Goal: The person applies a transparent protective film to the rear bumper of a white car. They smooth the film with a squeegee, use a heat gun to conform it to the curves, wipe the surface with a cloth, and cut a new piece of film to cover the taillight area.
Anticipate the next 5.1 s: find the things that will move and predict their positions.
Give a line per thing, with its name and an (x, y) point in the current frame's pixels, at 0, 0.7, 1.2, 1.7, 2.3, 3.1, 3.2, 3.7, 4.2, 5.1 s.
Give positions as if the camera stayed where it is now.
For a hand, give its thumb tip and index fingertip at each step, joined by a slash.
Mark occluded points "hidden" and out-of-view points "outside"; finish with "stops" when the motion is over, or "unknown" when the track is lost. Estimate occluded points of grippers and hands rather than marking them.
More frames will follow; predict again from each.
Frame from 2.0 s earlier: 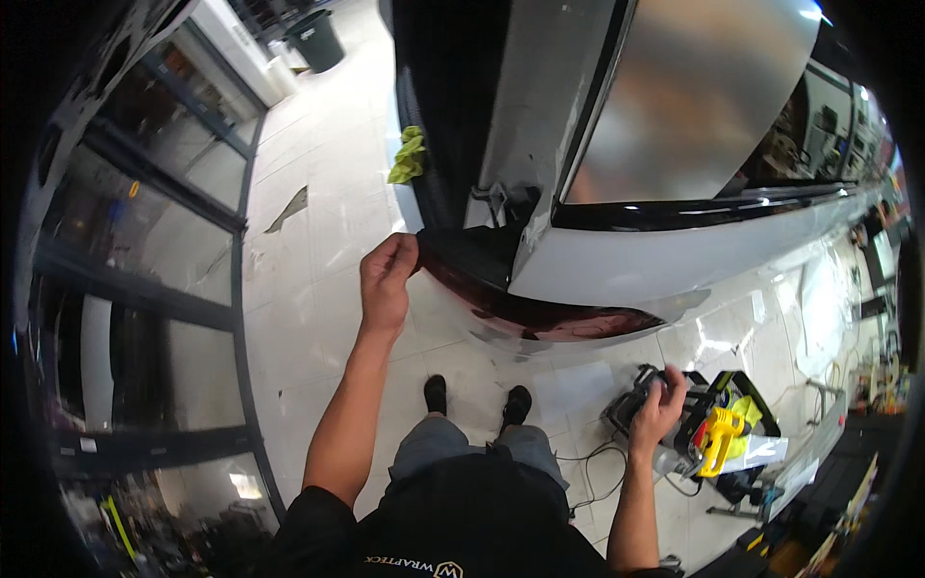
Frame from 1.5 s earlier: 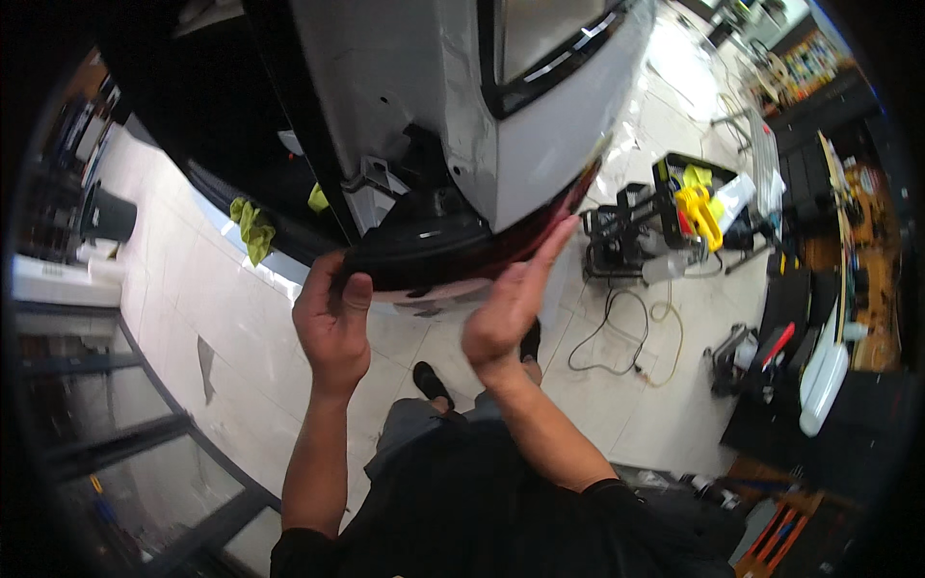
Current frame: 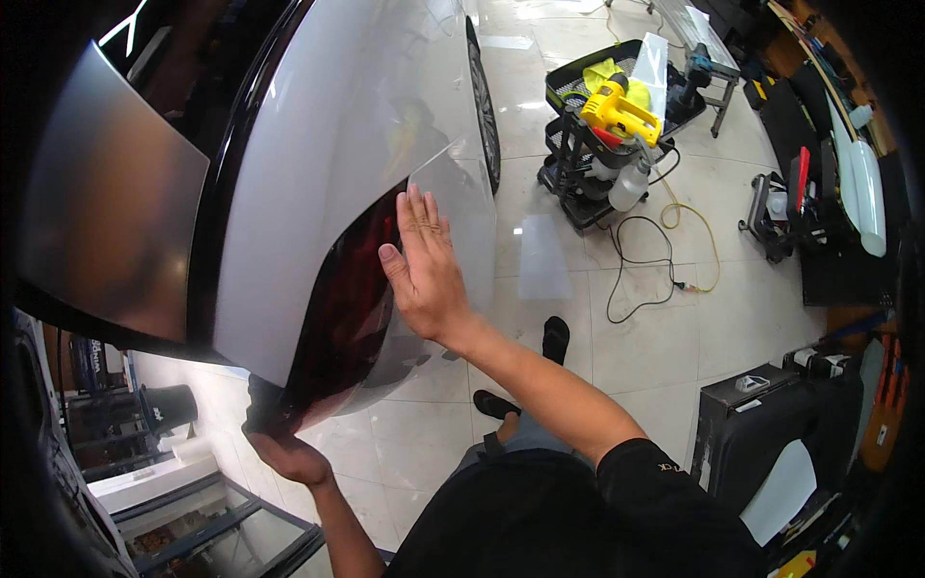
left hand: (249, 439)/(251, 403) (253, 462)/(250, 429) (242, 451)/(242, 410) (241, 445)/(236, 401) (247, 445)/(251, 401) (253, 443)/(253, 405) (260, 449)/(258, 407) (324, 412)/(315, 407) (311, 414)/(302, 390) (567, 426)/(564, 435)
right hand: (381, 253)/(408, 196) (336, 347)/(330, 268) (339, 316)/(346, 246) (381, 307)/(401, 252) (358, 424)/(368, 375) (350, 475)/(340, 428) (356, 472)/(358, 417) (443, 454)/(435, 415) (582, 380)/(595, 388) (634, 169)/(637, 166)

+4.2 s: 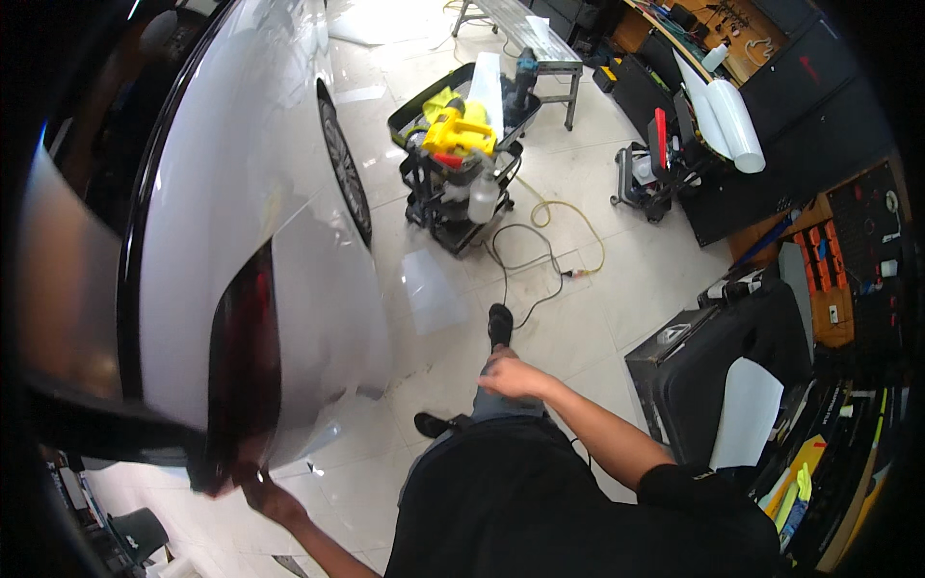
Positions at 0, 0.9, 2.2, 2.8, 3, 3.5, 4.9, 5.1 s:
white spray bottle with grey trigger: (483, 192) (480, 193) (505, 361) (484, 448) (500, 412) (518, 278) (493, 340) (492, 353)
left hand: (251, 479)/(238, 461) (488, 428)/(492, 438) (284, 476)/(250, 455) outside (279, 568)/(238, 577) (310, 573)/outside (306, 324)/(264, 286) (306, 322)/(266, 283)
right hand: (480, 379)/(498, 384) (479, 181)/(483, 179) (488, 378)/(470, 326) (458, 484)/(406, 486) (492, 446)/(435, 456) (509, 244)/(452, 238) (486, 317)/(430, 308) (483, 325)/(436, 315)

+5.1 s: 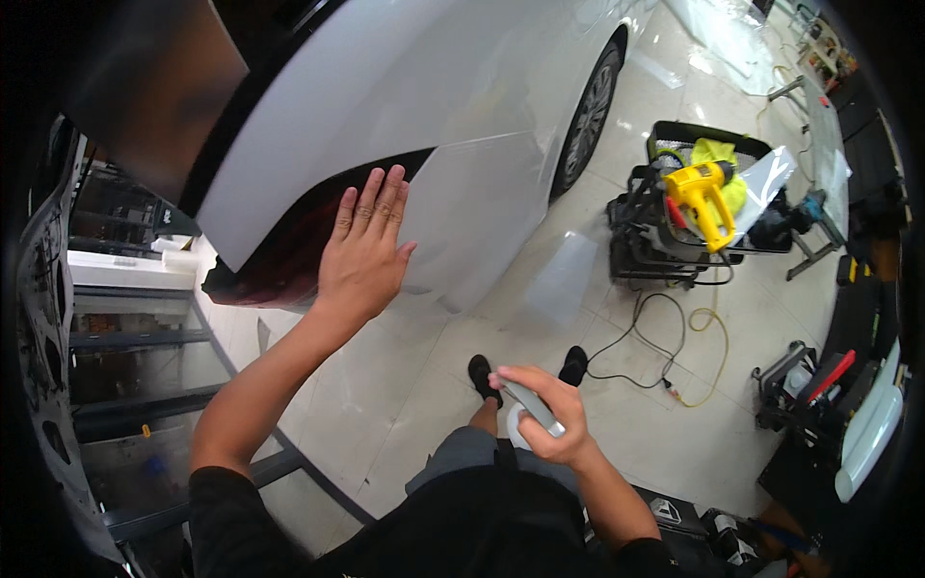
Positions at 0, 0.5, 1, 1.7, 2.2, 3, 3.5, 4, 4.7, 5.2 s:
yellow heat gun: (699, 195) (699, 195) (699, 195) (699, 195) (725, 166) (548, 251) (551, 260) (532, 289) (543, 259) (656, 236)
white spray bottle with grey trigger: (526, 416) (557, 357) (633, 332) (737, 263) (745, 266) stops
left hand: (410, 245)/(402, 184) (400, 277)/(410, 239) (373, 300)/(389, 241) (470, 452)/(453, 452) (515, 458)/(496, 446) (143, 164)/(154, 141) (139, 167)/(150, 134) (156, 161)/(170, 132) (167, 161)/(183, 131) (166, 182)/(178, 158)
right hand: (531, 414)/(504, 370) (564, 348)/(566, 299) (668, 312)/(680, 284) (741, 257)/(757, 245) (718, 189)/(717, 192) (599, 331)/(530, 308) (597, 366)/(527, 324) (581, 357)/(507, 326) (588, 343)/(516, 310) (636, 308)/(636, 267)

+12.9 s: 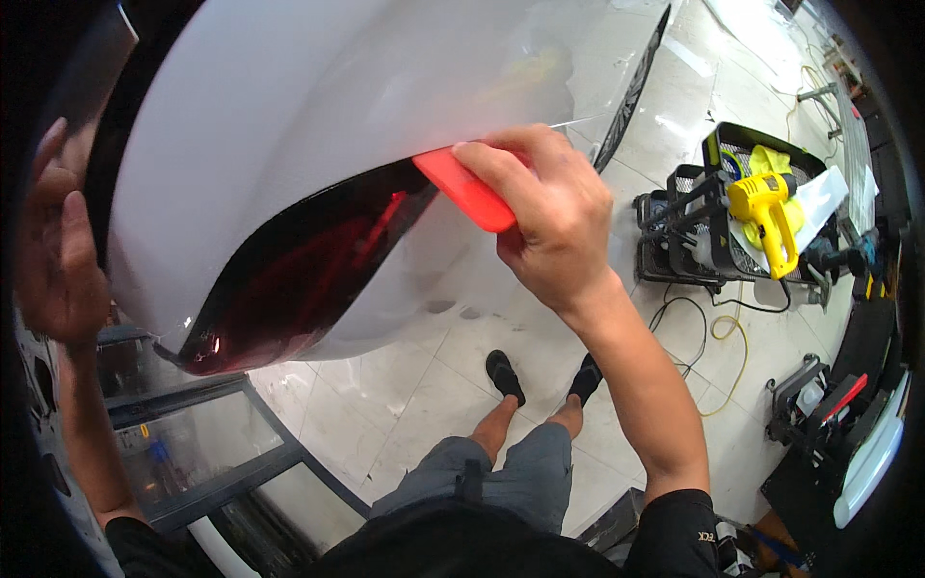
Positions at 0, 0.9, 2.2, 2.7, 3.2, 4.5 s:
red squeegee: (465, 188) (505, 174) (513, 178) (507, 168) outside outside
right hand: (501, 193)/(477, 160) (535, 195)/(510, 153) (550, 199)/(521, 154) (545, 186)/(509, 144) unknown

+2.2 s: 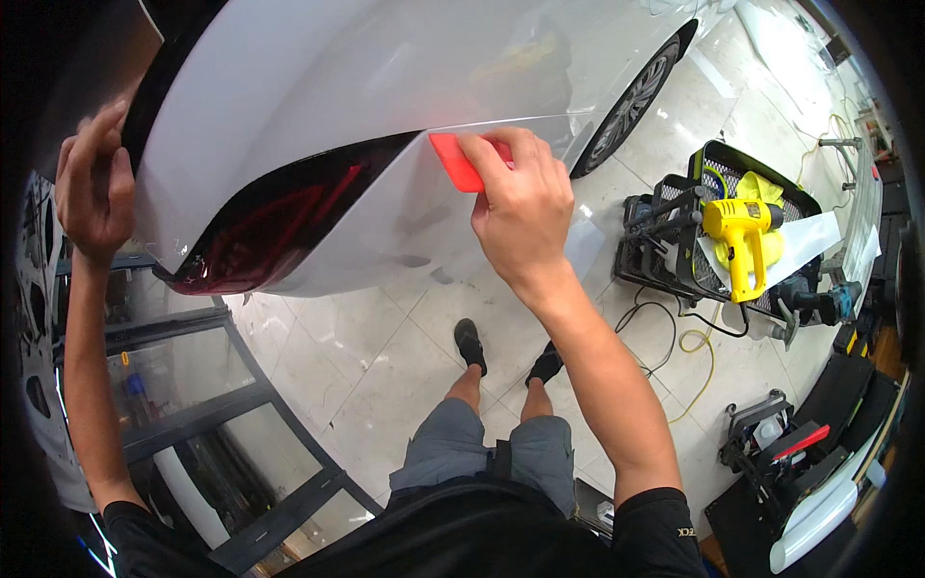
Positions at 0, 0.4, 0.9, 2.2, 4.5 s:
red squeegee: (462, 159) (459, 150) outside outside (221, 325)
right hand: (496, 181)/(469, 140) (494, 169)/(462, 130) outside outside/(423, 575) (219, 314)/(206, 303)

